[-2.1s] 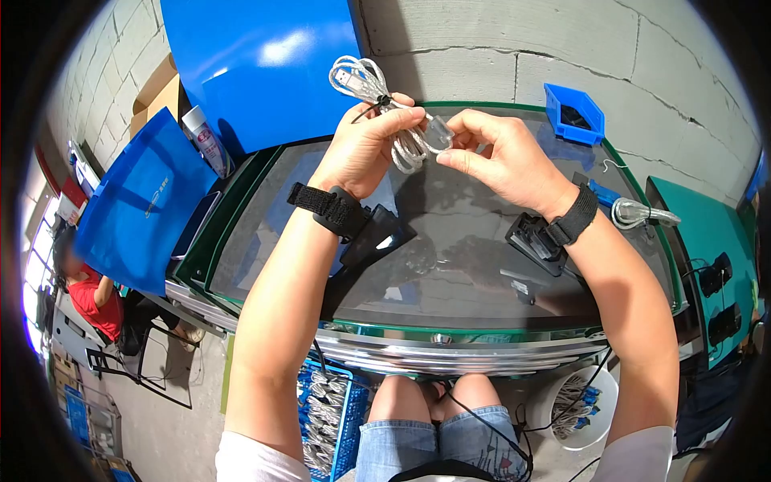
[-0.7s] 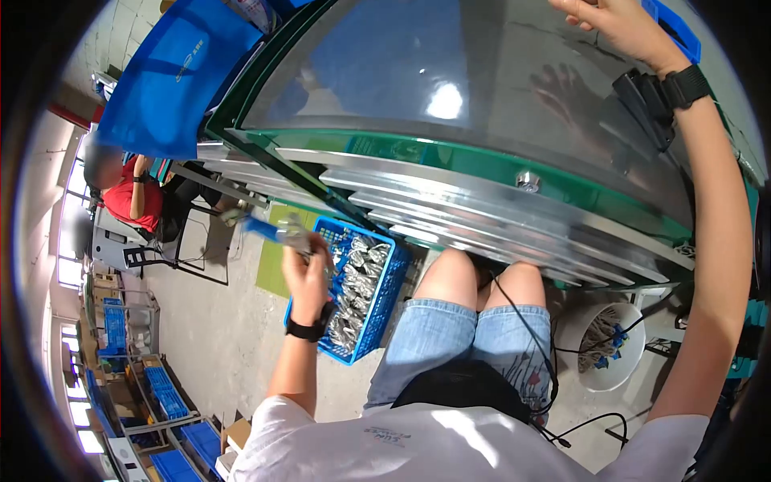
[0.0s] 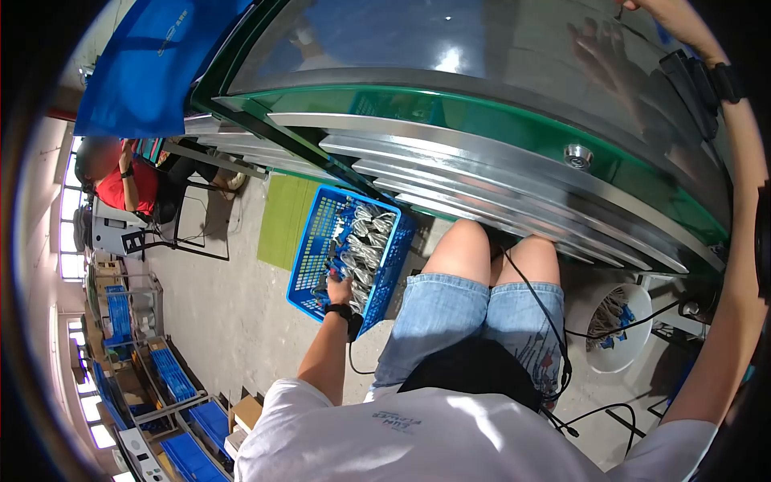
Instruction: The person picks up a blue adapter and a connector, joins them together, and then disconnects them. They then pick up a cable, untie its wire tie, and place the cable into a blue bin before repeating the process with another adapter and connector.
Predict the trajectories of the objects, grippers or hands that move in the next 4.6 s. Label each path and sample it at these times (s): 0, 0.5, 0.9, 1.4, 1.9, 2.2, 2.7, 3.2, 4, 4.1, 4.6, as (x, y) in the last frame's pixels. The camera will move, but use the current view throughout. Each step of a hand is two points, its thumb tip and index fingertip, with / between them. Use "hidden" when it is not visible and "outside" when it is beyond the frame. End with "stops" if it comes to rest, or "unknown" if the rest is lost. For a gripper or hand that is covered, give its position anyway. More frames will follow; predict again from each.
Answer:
green terminal block connector: (715, 78) (715, 78) (715, 78) (715, 78) hidden outside outside outside hidden hidden outside
left hand: (350, 275)/(338, 273) (283, 81)/(279, 46) (603, 69)/(593, 51) (619, 87)/(615, 65) unknown

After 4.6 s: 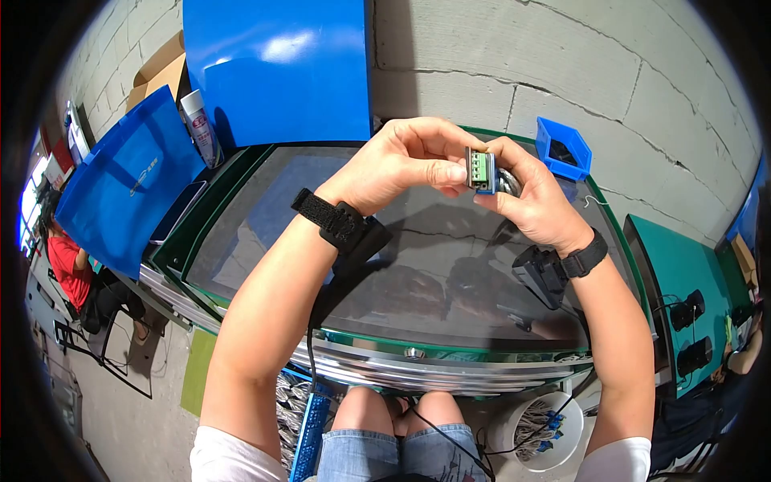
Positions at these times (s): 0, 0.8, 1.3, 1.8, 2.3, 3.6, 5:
blue serial adapter with coiled silver cable: (501, 181) (501, 195) (492, 171) (486, 175) (485, 174) (491, 171) (492, 174)
green terminal block connector: (478, 167) (483, 196) (467, 160) (458, 163) (456, 162) (431, 124) (461, 160)
left hand: (466, 173)/(479, 144) (471, 217)/(485, 178) (472, 169)/(472, 147) (469, 176)/(462, 159) (464, 172)/(459, 157) (427, 121)/(429, 116) (460, 157)/(466, 142)
right hand: (478, 198)/(476, 167) (477, 209)/(471, 183) (483, 188)/(473, 154) (482, 190)/(482, 167) (486, 189)/(483, 169) (489, 190)/(500, 175) (496, 189)/(483, 167)

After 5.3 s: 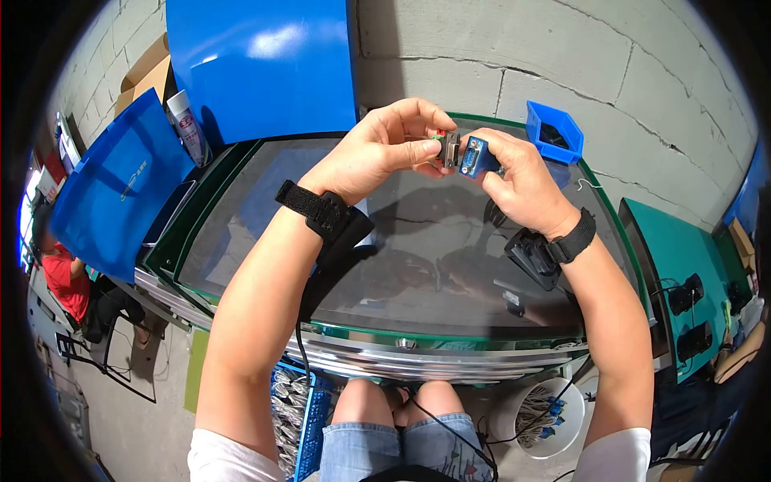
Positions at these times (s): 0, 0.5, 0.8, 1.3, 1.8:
left hand: (445, 144)/(450, 129) (450, 150)/(449, 132) (455, 157)/(448, 140) (451, 164)/(440, 147) (463, 161)/(457, 142)
right hand: (484, 174)/(467, 152) (488, 170)/(466, 148) (488, 171)/(468, 146) (483, 177)/(472, 157) (468, 177)/(463, 152)

